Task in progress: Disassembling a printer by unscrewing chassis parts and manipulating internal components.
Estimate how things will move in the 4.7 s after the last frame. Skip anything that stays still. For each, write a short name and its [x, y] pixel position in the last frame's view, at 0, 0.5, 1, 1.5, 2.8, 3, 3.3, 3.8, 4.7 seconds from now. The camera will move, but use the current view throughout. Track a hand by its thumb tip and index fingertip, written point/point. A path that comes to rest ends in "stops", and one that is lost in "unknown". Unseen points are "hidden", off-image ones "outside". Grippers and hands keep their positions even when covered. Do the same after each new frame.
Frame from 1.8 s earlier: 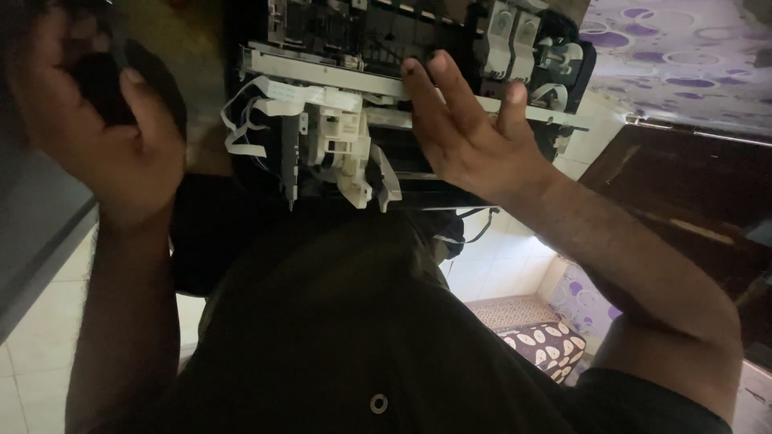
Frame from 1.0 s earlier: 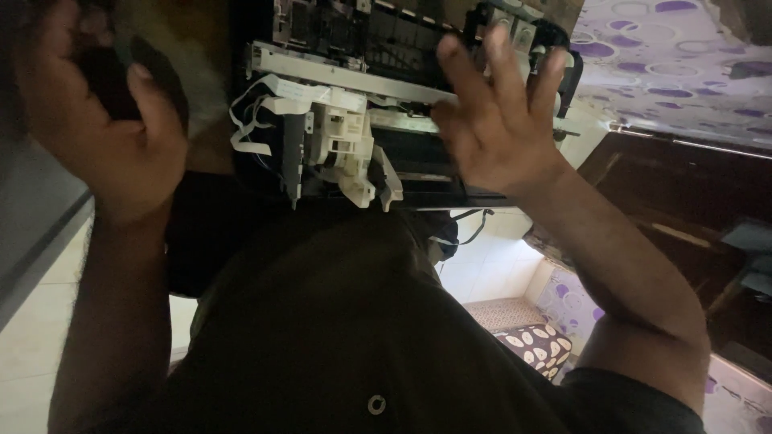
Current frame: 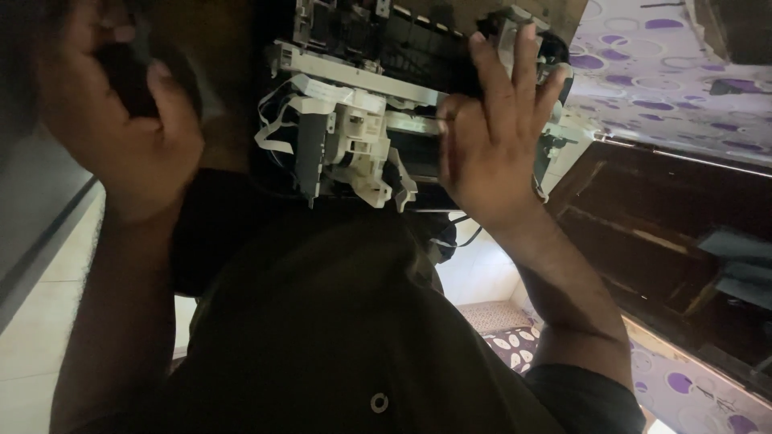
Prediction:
left hand: [156, 65]/outside [151, 60]/outside [147, 53]/outside [146, 55]/outside [155, 85]/[108, 42] [153, 92]/[108, 48] [157, 77]/[110, 26] [162, 54]/[123, 2] [160, 47]/outside
right hand: [450, 101]/[447, 117] [427, 88]/[429, 89] [408, 96]/[419, 99] [405, 92]/[417, 109] [423, 137]/[443, 102] [426, 113]/[426, 127] [416, 110]/[420, 130] [422, 103]/[425, 121] [420, 102]/[436, 73]

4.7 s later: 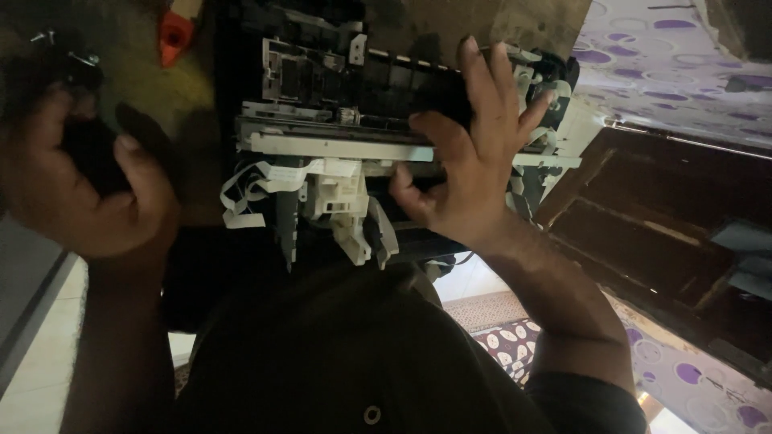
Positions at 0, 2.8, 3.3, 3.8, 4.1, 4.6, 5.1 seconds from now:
open printer chassis: [392, 135] [392, 135] [392, 135] [392, 135] [392, 135] [392, 135] [411, 156]
thin grey ribbon cable: hidden [459, 267] [469, 297] [519, 371] [469, 368] [382, 268] [404, 267]
right hand: [401, 152]/[416, 126] [474, 271]/[489, 252] [493, 269]/[493, 268] outside outside [490, 271]/[506, 266] [468, 238]/[542, 225]

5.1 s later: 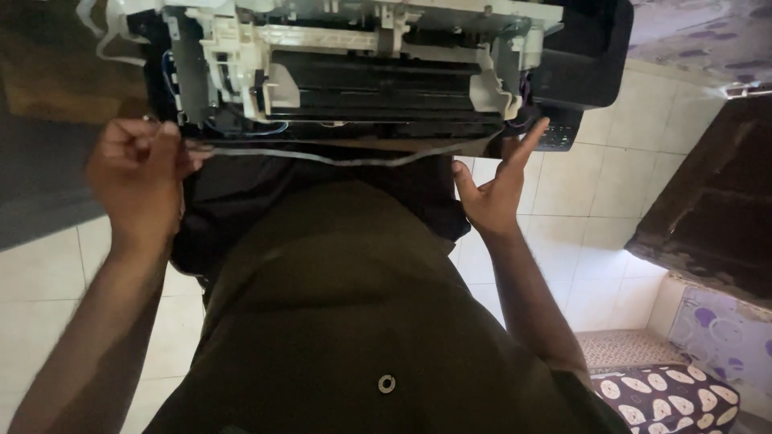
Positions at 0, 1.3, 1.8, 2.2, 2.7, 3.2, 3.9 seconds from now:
open printer chassis: [350, 54] [315, 26] stops
thin grey ribbon cable: [344, 162] [349, 131] [374, 103] [372, 92] [371, 87] stops
left hand: [167, 125]/[163, 136] [326, 151]/[319, 132] [360, 105]/[355, 113] [348, 95]/[348, 107] [353, 87]/[351, 97] [363, 83]/[355, 92] [364, 80]/[356, 90]
right hand: [455, 160]/[543, 124] [426, 129]/[436, 121] [444, 103]/[452, 106] [459, 87]/[516, 77] [460, 94]/[565, 69] [441, 109]/[553, 67] [453, 88]/[540, 58]

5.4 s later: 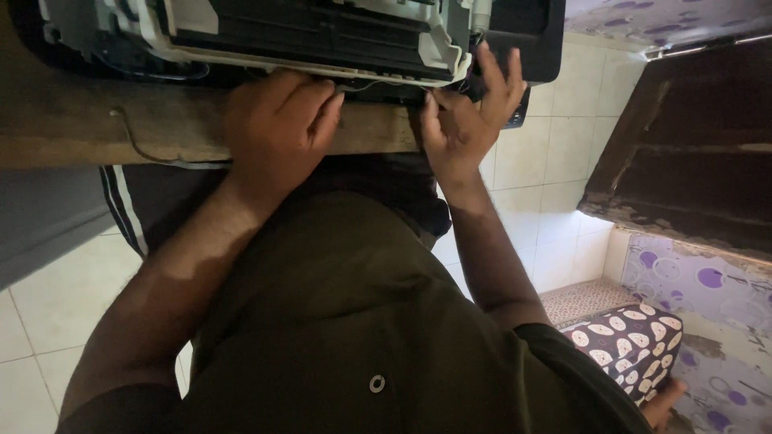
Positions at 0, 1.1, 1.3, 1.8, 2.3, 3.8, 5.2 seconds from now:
thin grey ribbon cable: [347, 89] [347, 84] [347, 86] [346, 90] [343, 85] [334, 79] [287, 75]
left hand: [337, 88]/[328, 95] [336, 86]/[320, 106] [337, 87]/[322, 107] [338, 91]/[323, 110] [333, 87]/[316, 114] [313, 106]/[321, 94] [270, 76]/[261, 89]
right hand: [436, 89]/[436, 98] [383, 76]/[470, 25] [384, 74]/[468, 28] [378, 75]/[475, 37] [384, 78]/[491, 30] [349, 78]/[435, 21] [324, 79]/[422, 13]

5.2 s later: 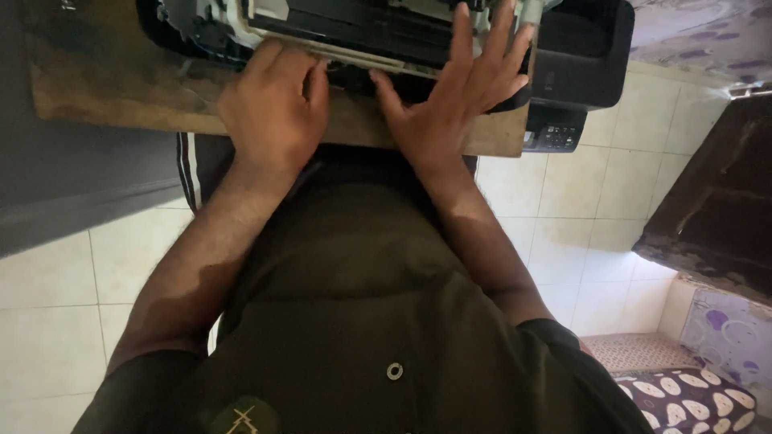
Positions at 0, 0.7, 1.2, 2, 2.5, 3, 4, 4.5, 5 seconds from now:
thin grey ribbon cable: [335, 64] [307, 68] [263, 74] [262, 63] [263, 60] [261, 60] [253, 60] [254, 61] [265, 69]
left hand: [322, 64]/[311, 74] [293, 85]/[285, 76] [194, 83]/[198, 70] [200, 45]/[180, 35] [201, 48]/[180, 37] [201, 51]/[177, 31] [188, 57]/outside outside/[147, 14] [172, 8]/outside
right hand: [369, 71]/[465, 13] [364, 72]/[461, 10] [369, 76]/[471, 17] [375, 74]/[468, 19] [377, 77]/[465, 19] [377, 79]/[463, 18] [379, 78]/[450, 18] [380, 75]/[439, 25] [379, 78]/[440, 26]

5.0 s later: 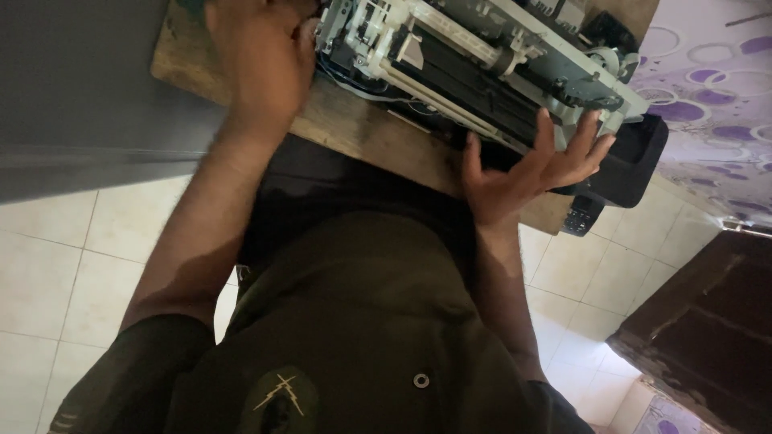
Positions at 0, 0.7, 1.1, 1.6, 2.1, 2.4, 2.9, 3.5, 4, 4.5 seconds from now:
open printer chassis: [476, 58] [476, 58] [476, 58] [476, 58] [476, 58] [476, 58] [481, 47] [504, 51] [501, 64] [499, 63]
thin grey ribbon cable: [368, 95] [367, 100] [344, 82] [342, 76] [342, 76] [340, 75] [394, 104] stops
left hand: [313, 22]/[314, 10] [345, 90]/[311, 49] [337, 82]/[317, 42] [330, 71]/[324, 37] [329, 64]/[317, 42] [328, 71]/[317, 45] [306, 77]/[290, 15] [282, 28]/outside [281, 25]/outside [288, 23]/outside
right hand: [470, 136]/[539, 111] [433, 153]/[478, 142] [350, 98]/[354, 85] [367, 81]/[363, 96] [358, 83]/[357, 76] [355, 82]/[355, 85] [437, 177]/[447, 162] [556, 184]/[650, 144] [547, 171]/[650, 144] [543, 175]/[657, 144]

